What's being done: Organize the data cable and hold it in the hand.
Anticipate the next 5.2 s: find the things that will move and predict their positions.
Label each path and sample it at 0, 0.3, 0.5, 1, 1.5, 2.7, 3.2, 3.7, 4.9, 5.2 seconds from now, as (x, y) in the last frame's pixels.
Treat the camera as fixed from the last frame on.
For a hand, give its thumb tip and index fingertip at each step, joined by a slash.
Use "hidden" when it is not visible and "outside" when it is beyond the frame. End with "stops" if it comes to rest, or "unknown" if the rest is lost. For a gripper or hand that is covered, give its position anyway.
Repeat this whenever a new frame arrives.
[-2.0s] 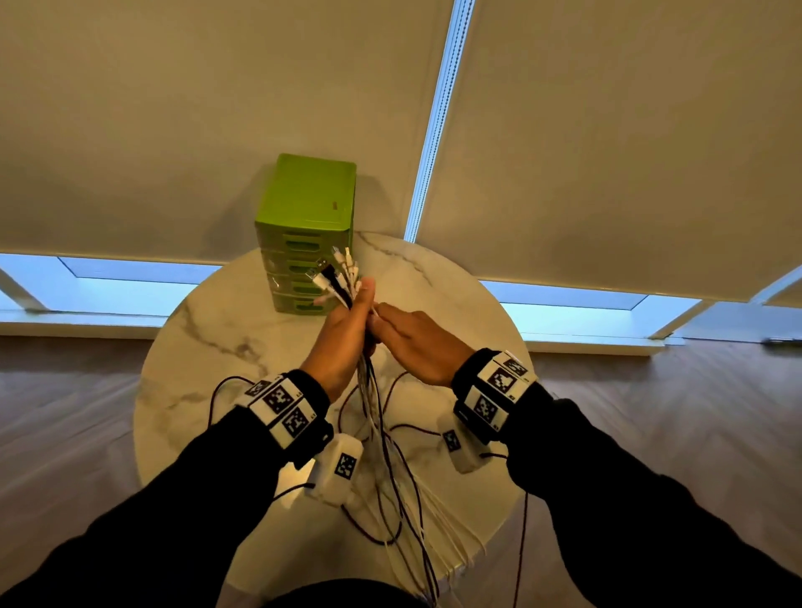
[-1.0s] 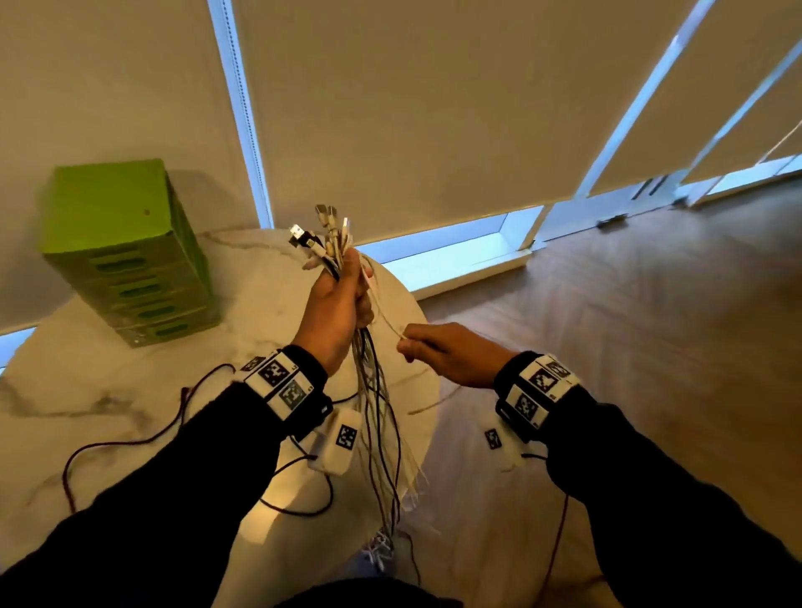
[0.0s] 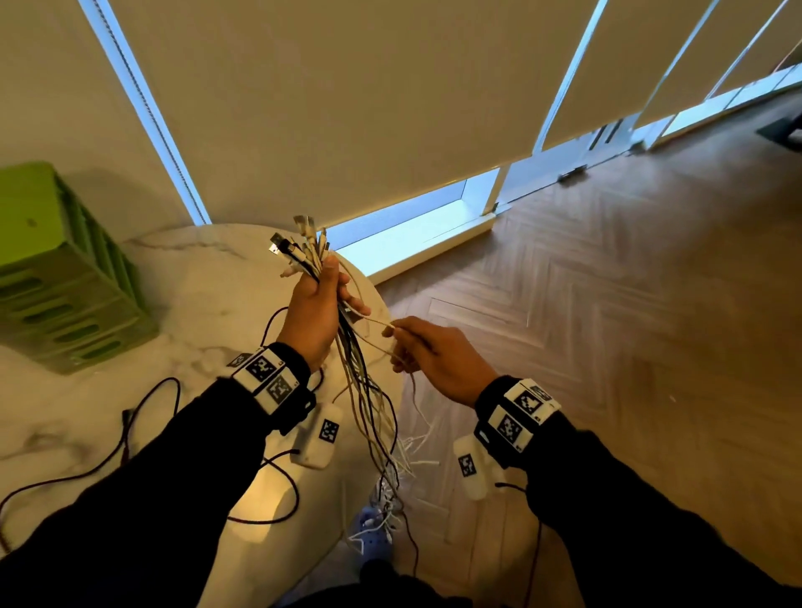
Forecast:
bundle of white and black data cables: (347, 332) (325, 334) (316, 332) (327, 321) (320, 317) (510, 275) (422, 287) (234, 358) (11, 528) (13, 534)
black data cable: (173, 386) (173, 386) (173, 386) (173, 386) (173, 386) (173, 386) (173, 386) (173, 386) (173, 386) (101, 472)
left hand: (328, 257)/(347, 284) (302, 257)/(322, 282) (303, 258)/(318, 282) (334, 268)/(351, 277) (331, 247)/(309, 215) (504, 355)/(489, 347) (416, 254)/(435, 256) (199, 297)/(218, 326) outside outside
right hand: (401, 332)/(387, 335) (431, 321)/(424, 335) (425, 408)/(435, 349) (305, 316)/(295, 292) (299, 312)/(306, 318) (526, 209)/(536, 230) (400, 287)/(401, 294) (260, 434)/(282, 427) (141, 439)/(104, 442) (140, 447)/(123, 450)

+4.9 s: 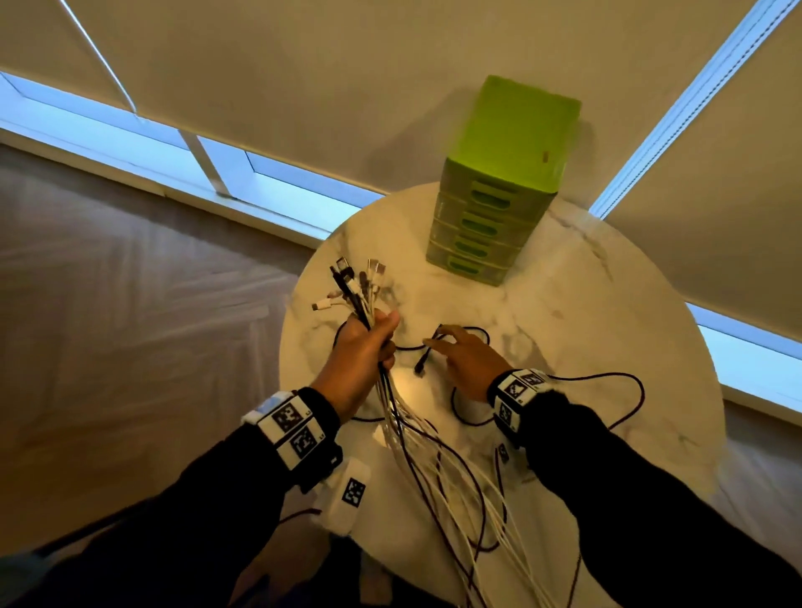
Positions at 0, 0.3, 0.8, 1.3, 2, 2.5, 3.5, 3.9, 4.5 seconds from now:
bundle of white and black data cables: (385, 382) (378, 381) (400, 382) (440, 396) (457, 358) (472, 374) (494, 400) (494, 405) (429, 373)
black data cable: (470, 420) (466, 418) (526, 393) (501, 419) (500, 446) (560, 337) (580, 441) (581, 509) (563, 438)
left hand: (395, 314)/(379, 328) (390, 326)/(376, 333) (417, 317)/(405, 326) (473, 329)/(452, 331) (451, 265)/(460, 290) (500, 297)/(487, 319) (528, 318)/(518, 314) (509, 304)/(510, 336) (442, 262)/(453, 275)
right hand: (447, 367)/(424, 342) (438, 369)/(427, 358) (433, 349)/(426, 349) (511, 357)/(498, 370) (489, 428)/(499, 467) (556, 337)/(549, 375) (590, 344)/(592, 379) (522, 371)/(509, 389) (584, 443)/(593, 469)

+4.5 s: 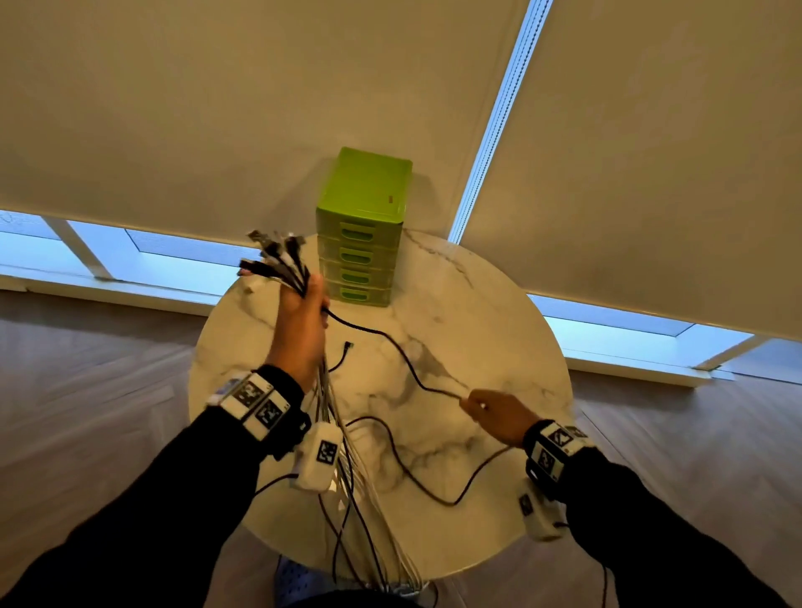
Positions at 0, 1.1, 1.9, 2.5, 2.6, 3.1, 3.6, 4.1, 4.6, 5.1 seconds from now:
bundle of white and black data cables: (321, 364) (331, 361) (353, 360) (325, 334) (333, 336) (493, 388) (582, 450) (549, 413) (526, 407) (500, 396)
black data cable: (432, 390) (382, 389) (385, 391) (391, 318) (413, 306) (578, 316) (641, 434) (578, 478) (543, 401) (553, 426)
left hand: (314, 275)/(325, 284) (309, 270)/(315, 287) (381, 283)/(382, 311) (321, 256)/(322, 275) (327, 255)/(328, 272) (517, 316)/(511, 334) (636, 393)/(623, 411) (567, 352)/(564, 361) (537, 339)/(536, 349) (516, 329)/(510, 346)
right hand: (459, 400)/(471, 419) (402, 418)/(415, 449) (383, 307)/(391, 314) (437, 367)/(450, 398) (475, 367)/(489, 396) (635, 405)/(620, 433) (617, 453)/(682, 408) (661, 555)/(646, 562) (546, 408)/(550, 421) (604, 477)/(613, 480)

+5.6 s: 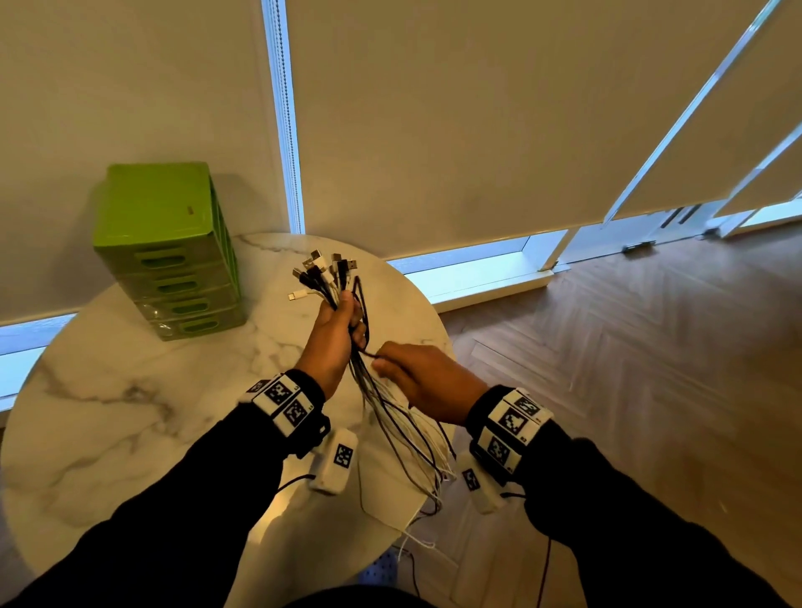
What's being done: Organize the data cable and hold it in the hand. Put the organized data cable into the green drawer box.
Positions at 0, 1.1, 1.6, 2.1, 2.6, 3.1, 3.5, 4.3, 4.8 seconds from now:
bundle of white and black data cables: (358, 366) (314, 361) (297, 369) (206, 384) (99, 410) outside outside (98, 380) (195, 354)
black data cable: (373, 357) (399, 376) hidden hidden hidden hidden hidden hidden hidden
left hand: (345, 292)/(352, 311) (287, 286)/(297, 308) (292, 308)/(318, 321) (165, 309)/(221, 320) (56, 326)/outside outside (72, 519)/(66, 514) (117, 493)/(129, 438) (143, 418)/(161, 460)
right hand: (375, 363)/(381, 374) (443, 434)/(454, 440) (272, 371)/(264, 358) (184, 393)/(207, 384) (90, 409)/(93, 416) outside outside (24, 329)/(44, 353) (127, 275)/(153, 291)

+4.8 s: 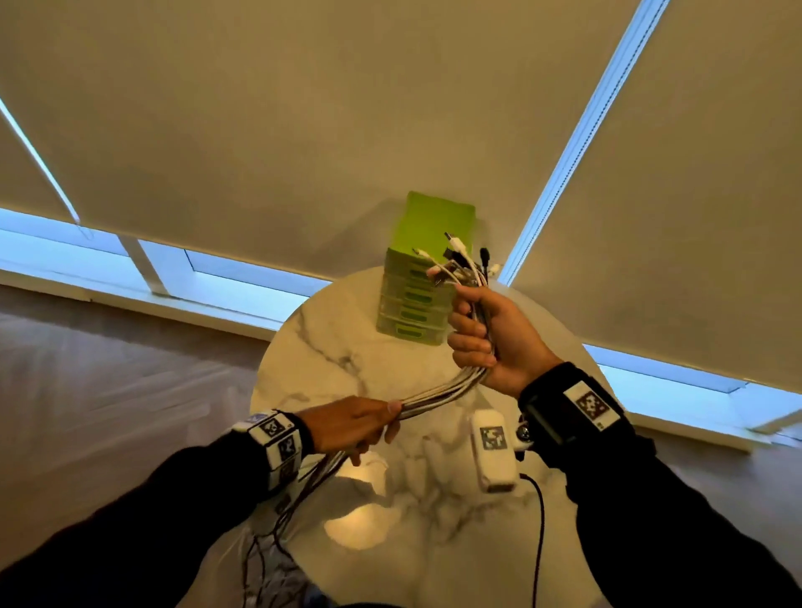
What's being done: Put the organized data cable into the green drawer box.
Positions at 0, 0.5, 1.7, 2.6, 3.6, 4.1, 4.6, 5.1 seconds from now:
bundle of white and black data cables: (466, 374) (466, 407) (451, 397) (456, 391) (474, 365) (435, 402) (463, 382) (473, 382)
left hand: (404, 403)/(393, 440) (446, 373)/(410, 377) (420, 380)/(436, 383) (445, 369)/(441, 332) (420, 453)/(406, 439) (431, 420)/(420, 395) (426, 394)/(418, 388) (433, 358)/(424, 357)
right hand: (453, 293)/(470, 314) (455, 387)/(432, 387) (440, 408)/(440, 411) (433, 404)/(433, 417) (455, 369)/(455, 374) (410, 446)/(419, 434) (441, 419)/(437, 414) (446, 404)/(454, 412)

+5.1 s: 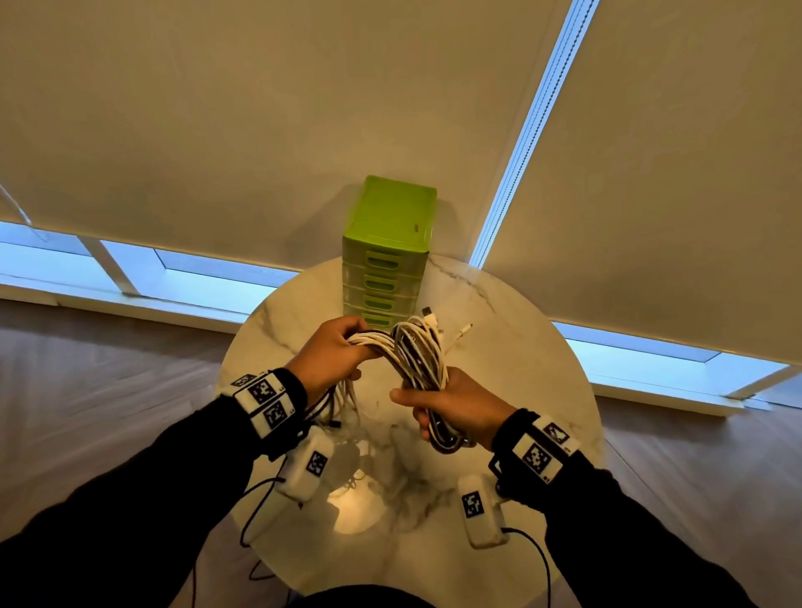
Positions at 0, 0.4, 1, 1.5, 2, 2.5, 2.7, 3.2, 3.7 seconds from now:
bundle of white and black data cables: (422, 370) (413, 366) (414, 353) (432, 352) (429, 352) (458, 343) (469, 344) (472, 350) (466, 386)
left hand: (382, 348)/(373, 347) (380, 345)/(386, 331) (401, 318)/(409, 301) (451, 358)/(414, 280) (457, 323)/(441, 291) (434, 428)/(437, 390) (419, 405)/(415, 365) (411, 370)/(452, 414) (418, 389)/(417, 387)
right hand: (393, 395)/(403, 401) (371, 398)/(376, 370) (378, 381)/(375, 332) (410, 355)/(401, 355) (396, 379)/(390, 368) (416, 348)/(425, 354) (428, 336)/(443, 352) (429, 358)/(437, 368) (434, 395)/(425, 403)

